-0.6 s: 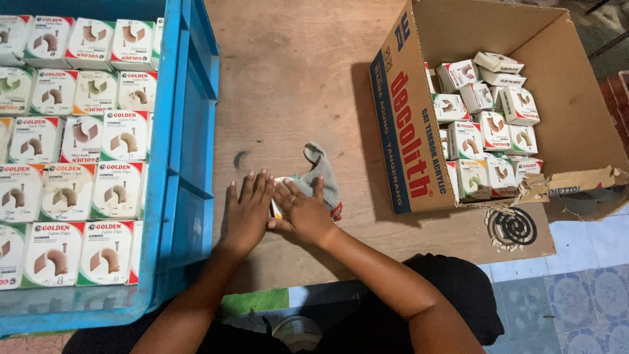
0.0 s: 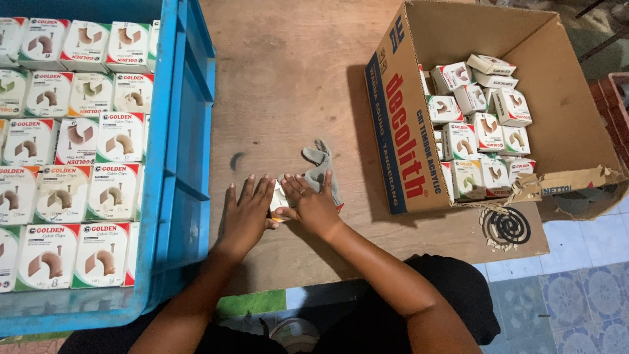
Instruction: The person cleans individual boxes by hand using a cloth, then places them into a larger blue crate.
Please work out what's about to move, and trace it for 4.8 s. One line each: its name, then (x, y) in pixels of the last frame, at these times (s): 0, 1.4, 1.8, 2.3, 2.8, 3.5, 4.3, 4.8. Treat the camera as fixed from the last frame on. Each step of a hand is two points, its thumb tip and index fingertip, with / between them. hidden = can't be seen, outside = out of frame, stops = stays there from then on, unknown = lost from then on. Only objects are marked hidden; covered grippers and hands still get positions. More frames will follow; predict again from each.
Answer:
right hand: (277, 211)/(283, 182) (276, 226)/(288, 193) (275, 231)/(285, 196) (271, 255)/(280, 220) (282, 221)/(286, 191) (284, 245)/(290, 216) (286, 246)/(296, 221) (282, 236)/(289, 216)

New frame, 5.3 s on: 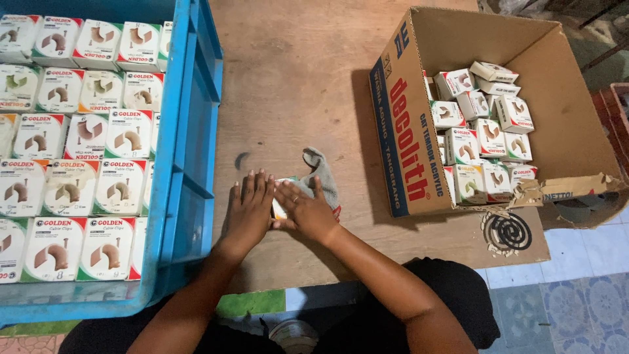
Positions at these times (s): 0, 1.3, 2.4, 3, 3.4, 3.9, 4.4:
grey cloth glove: (320, 182) (324, 175) (324, 174) (320, 181) (320, 183) (324, 177) (325, 170)
right hand: (273, 224)/(275, 190) (277, 220)/(285, 184) (284, 217)/(289, 186) (287, 242)/(294, 213) (269, 238)/(271, 201) (280, 226)/(292, 199) (294, 212)/(302, 190)

